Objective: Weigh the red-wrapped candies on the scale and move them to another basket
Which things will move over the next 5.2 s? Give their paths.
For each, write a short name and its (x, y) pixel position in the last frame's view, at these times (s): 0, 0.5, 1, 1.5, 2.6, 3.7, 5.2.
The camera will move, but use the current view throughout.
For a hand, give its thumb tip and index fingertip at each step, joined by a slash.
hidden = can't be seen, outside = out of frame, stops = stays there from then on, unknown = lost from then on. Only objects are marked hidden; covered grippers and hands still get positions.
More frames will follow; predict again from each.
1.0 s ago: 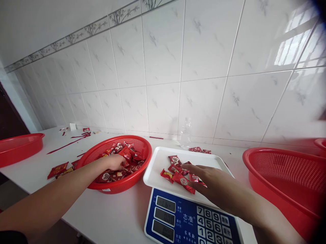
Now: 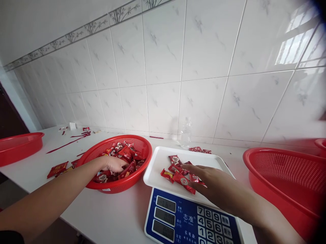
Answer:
red and white wrapped candy: hidden (122, 154) (162, 153) (168, 162) (189, 155) hidden hidden
left hand: (126, 178)/(129, 177) (127, 160)/(128, 157) (170, 157)/(170, 152) (178, 170)/(174, 163) (191, 157)/(187, 149) (118, 171)/(117, 167) unknown
right hand: (191, 178)/(179, 166) (192, 178)/(179, 165) (196, 174)/(188, 163) (200, 174)/(190, 163) (187, 173)/(184, 140) (186, 176)/(180, 149) (188, 179)/(178, 154)

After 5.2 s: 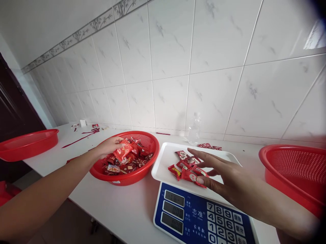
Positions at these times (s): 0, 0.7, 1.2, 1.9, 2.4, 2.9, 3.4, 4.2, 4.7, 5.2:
dark red wrapped candy: hidden hidden hidden hidden hidden (148, 140) (209, 152) (184, 149) hidden hidden
pastel pink and blue packet: hidden (114, 169) (121, 151) (141, 160) stops
right hand: (198, 175)/(187, 150) (197, 174)/(186, 151) (197, 175)/(185, 152) (196, 175)/(185, 152) (195, 176)/(184, 154) (196, 166)/(189, 153) (214, 144)/(220, 165) (201, 158)/(199, 159) (204, 176)/(191, 164) (199, 167)/(190, 157)

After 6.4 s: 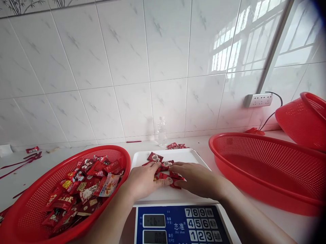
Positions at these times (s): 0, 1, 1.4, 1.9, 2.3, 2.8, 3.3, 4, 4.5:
red candy with round logo: (171, 185) (171, 185) (171, 185) (171, 185) (174, 178) (179, 172) (241, 156) hidden hidden
left hand: (172, 177)/(164, 165) (165, 190)/(164, 164) (158, 177)/(165, 162) (158, 158)/(162, 149) (140, 147)/(144, 140) (124, 151)/(129, 141) (123, 153)/(127, 143) (126, 154)/(131, 145) (126, 156)/(132, 146)
right hand: (177, 181)/(171, 181) (184, 173)/(171, 167) (184, 177)/(173, 171) (178, 177)/(170, 170) (173, 183)/(167, 177) (180, 172)/(178, 171) (243, 152)/(244, 160) (231, 156)/(231, 157) (158, 185)/(156, 162)

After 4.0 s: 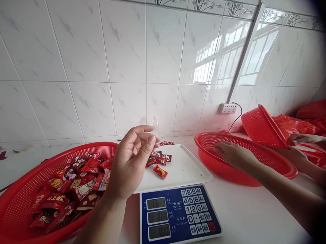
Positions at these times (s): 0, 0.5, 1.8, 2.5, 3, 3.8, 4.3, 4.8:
red candy with yellow label: (160, 171) (160, 171) (211, 146) (233, 153) (232, 153) hidden hidden hidden
dark red candy with white print: (166, 157) (166, 157) (166, 157) (166, 157) (166, 157) (166, 157) (166, 157) (158, 164)
left hand: (154, 137)/(155, 131) (156, 138)/(157, 131) (161, 141)/(163, 135) (163, 141)/(165, 136) (164, 141)/(165, 136) stops
right hand: (214, 148)/(213, 149) (160, 173)/(155, 155) (210, 146)/(208, 148) (228, 154)/(229, 155) (226, 155)/(226, 154) (219, 148)/(220, 145) (163, 158)/(162, 150) (148, 169)/(146, 162)

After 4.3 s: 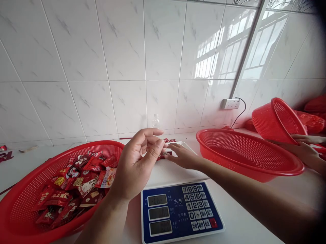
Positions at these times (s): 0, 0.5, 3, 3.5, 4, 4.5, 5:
pastel pink and blue packet: (109, 177) (109, 177) (109, 177) (109, 177) (114, 180) (100, 176) (102, 175)
dark red candy with white print: (166, 155) (159, 162) hidden hidden hidden hidden hidden
left hand: (163, 140)/(164, 134) (164, 140)/(165, 135) (183, 164)/(185, 162) (176, 160)/(178, 160) (110, 194)/(121, 178) (107, 179)/(98, 172) unknown
right hand: (164, 156)/(163, 148) (149, 167)/(147, 160) unknown

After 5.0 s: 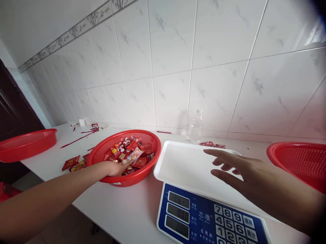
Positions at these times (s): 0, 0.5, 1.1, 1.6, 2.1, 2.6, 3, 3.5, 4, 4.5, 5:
square cream packet with dark red border: hidden hidden (133, 150) (173, 145) (206, 149) (211, 173) (209, 172) (211, 172) (212, 173) (220, 179) (220, 179)
small bunch of red candies: hidden hidden hidden (153, 154) (176, 159) (187, 167) (192, 171) (188, 170) (188, 169) (194, 169) (193, 172)
right hand: (212, 165)/(203, 152) (213, 167)/(203, 152) (214, 166)/(203, 151) (201, 162)/(196, 152) (209, 150)/(208, 159) (217, 154)/(214, 146) (211, 174)/(200, 164) (212, 172)/(202, 166) (211, 169)/(203, 166) (203, 162)/(209, 169) (203, 166)/(200, 168)

